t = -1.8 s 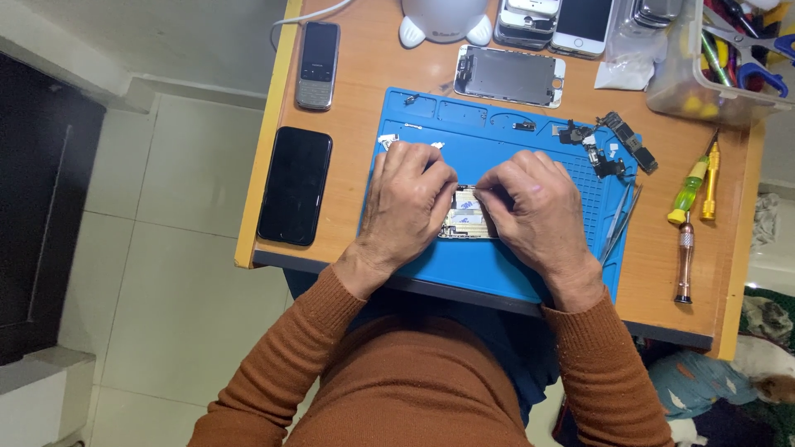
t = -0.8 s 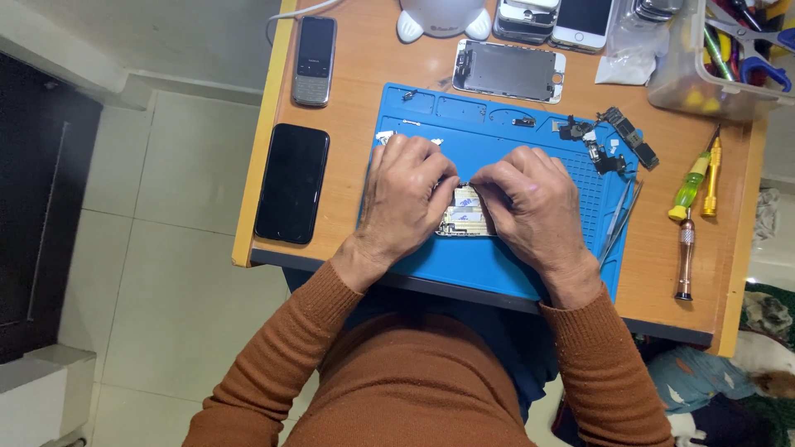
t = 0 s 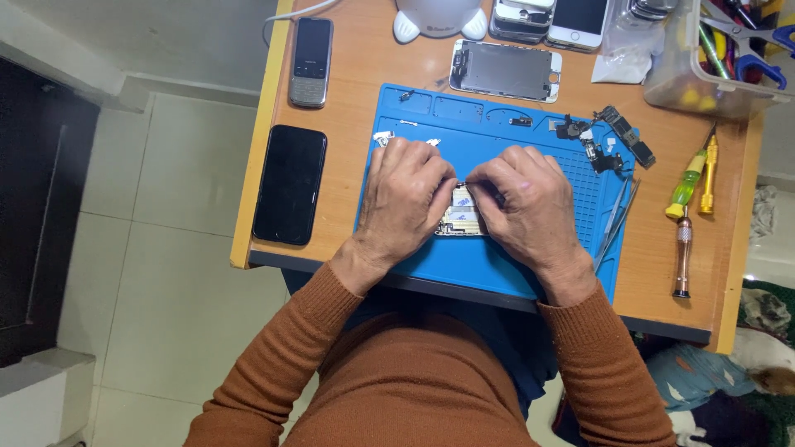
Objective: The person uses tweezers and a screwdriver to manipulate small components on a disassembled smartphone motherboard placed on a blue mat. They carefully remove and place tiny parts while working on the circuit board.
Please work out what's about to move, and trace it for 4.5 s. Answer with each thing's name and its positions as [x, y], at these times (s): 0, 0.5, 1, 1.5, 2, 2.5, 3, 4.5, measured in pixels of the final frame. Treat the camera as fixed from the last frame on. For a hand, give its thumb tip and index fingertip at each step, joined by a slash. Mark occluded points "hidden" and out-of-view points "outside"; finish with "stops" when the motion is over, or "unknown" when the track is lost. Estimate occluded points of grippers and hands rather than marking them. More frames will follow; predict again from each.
gold phone housing: [466, 212] [464, 213] [465, 213] [463, 212] [464, 213] [471, 211] [492, 206] [484, 201]
metal tweezers: [616, 223] [616, 223] [616, 223] [616, 223] [616, 223] [616, 223] [613, 225] [568, 174]
left hand: [453, 178]/[448, 182] [451, 179]/[449, 182] [448, 181]/[448, 183] [451, 180]/[451, 184] [450, 182]/[450, 184] [448, 190]/[449, 193] [446, 204]/[452, 179] [462, 225]/[450, 190]
right hand: [473, 182]/[474, 183] [470, 185]/[473, 182] [469, 184]/[471, 181] [471, 183]/[470, 180] [470, 183]/[472, 181] [488, 188]/[485, 181] [626, 240]/[604, 215] [532, 177]/[529, 166]

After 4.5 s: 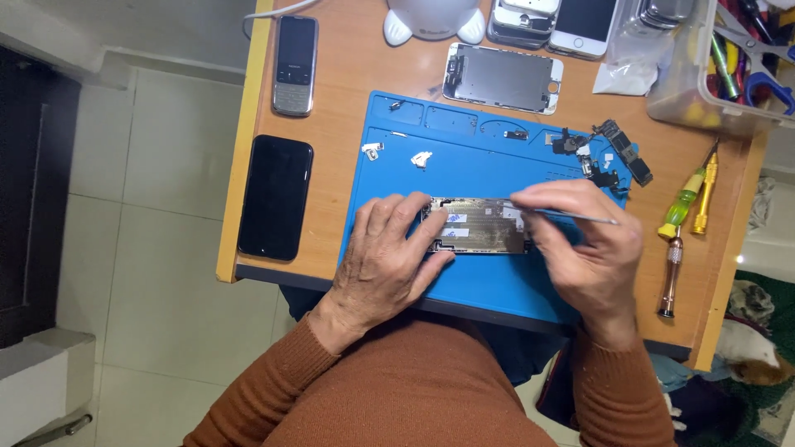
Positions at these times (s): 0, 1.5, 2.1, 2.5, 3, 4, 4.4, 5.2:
metal tweezers: [562, 214] [515, 202] [504, 201] [501, 200] [502, 194] [555, 203] [491, 213] [490, 212]
right hand: [526, 209]/[522, 199] [492, 204]/[488, 199] [483, 199]/[480, 194] [483, 194]/[477, 195] [486, 189]/[479, 188] [563, 200]/[530, 204] [473, 203]/[467, 209] [471, 203]/[465, 208]

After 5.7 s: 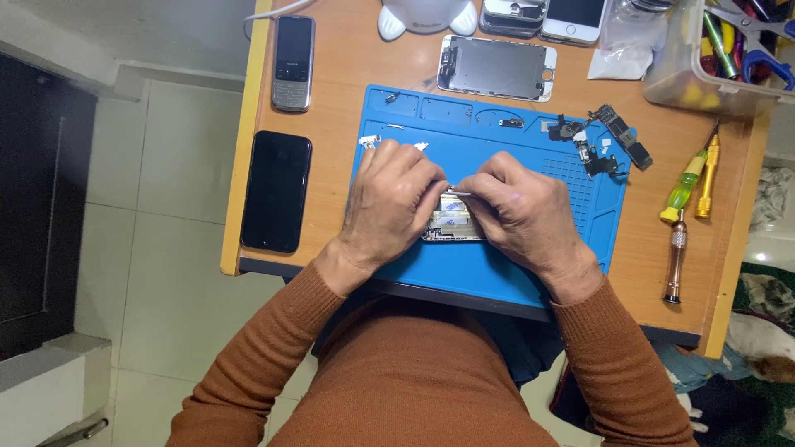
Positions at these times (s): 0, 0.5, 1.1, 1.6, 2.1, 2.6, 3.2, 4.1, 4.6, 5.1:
gold phone housing: [467, 216] [469, 215] [482, 209] [478, 212] [478, 211] [456, 218] [450, 218] [480, 211] stops
metal tweezers: [487, 196] [495, 193] [652, 250] [646, 254] [642, 259] stops
copper and silver screwdriver: [676, 258] [676, 258] [676, 258] [676, 258] [676, 258] [676, 258] [676, 258] [690, 263] [696, 266] [736, 270]
left hand: [445, 181]/[439, 181] [446, 180]/[441, 186] [444, 175]/[436, 184] [437, 177]/[435, 178] [434, 178]/[429, 182] [433, 181]/[427, 186] [426, 178]/[425, 181] [434, 183]/[429, 186] stops
right hand: [467, 188]/[462, 195] [475, 186]/[468, 192] [636, 240]/[640, 231] [625, 264]/[612, 252] [641, 268]/[614, 247] [457, 213]/[451, 194] [459, 206]/[448, 190] [652, 239]/[649, 227] [676, 261]/[703, 240] [722, 278]/[759, 245]

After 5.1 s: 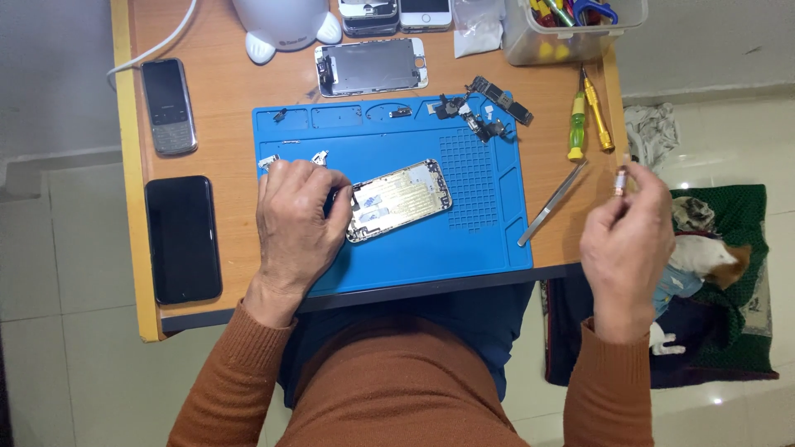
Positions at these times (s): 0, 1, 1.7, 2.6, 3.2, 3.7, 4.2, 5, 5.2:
metal tweezers: [553, 204] [554, 179] [524, 176] stops
copper and silver screwdriver: [620, 189] [571, 184] [458, 177] [405, 151] [398, 150] [393, 155] [389, 158] [387, 162] [392, 157]
left hand: [343, 183]/[344, 190] [338, 185]/[335, 191] [335, 184]/[334, 189] [336, 131]/[339, 134] [339, 131]/[342, 134] [345, 138]/[350, 136] [346, 138]/[363, 146] [355, 144]/[360, 147] [352, 140]/[357, 143]
right hand: [616, 201]/[634, 164] [564, 187]/[577, 192] [481, 169]/[491, 153] [437, 138]/[435, 141] [431, 142]/[427, 143] [436, 144]/[431, 144] [435, 149]/[431, 149] [431, 152]/[429, 150] [437, 150]/[435, 147]

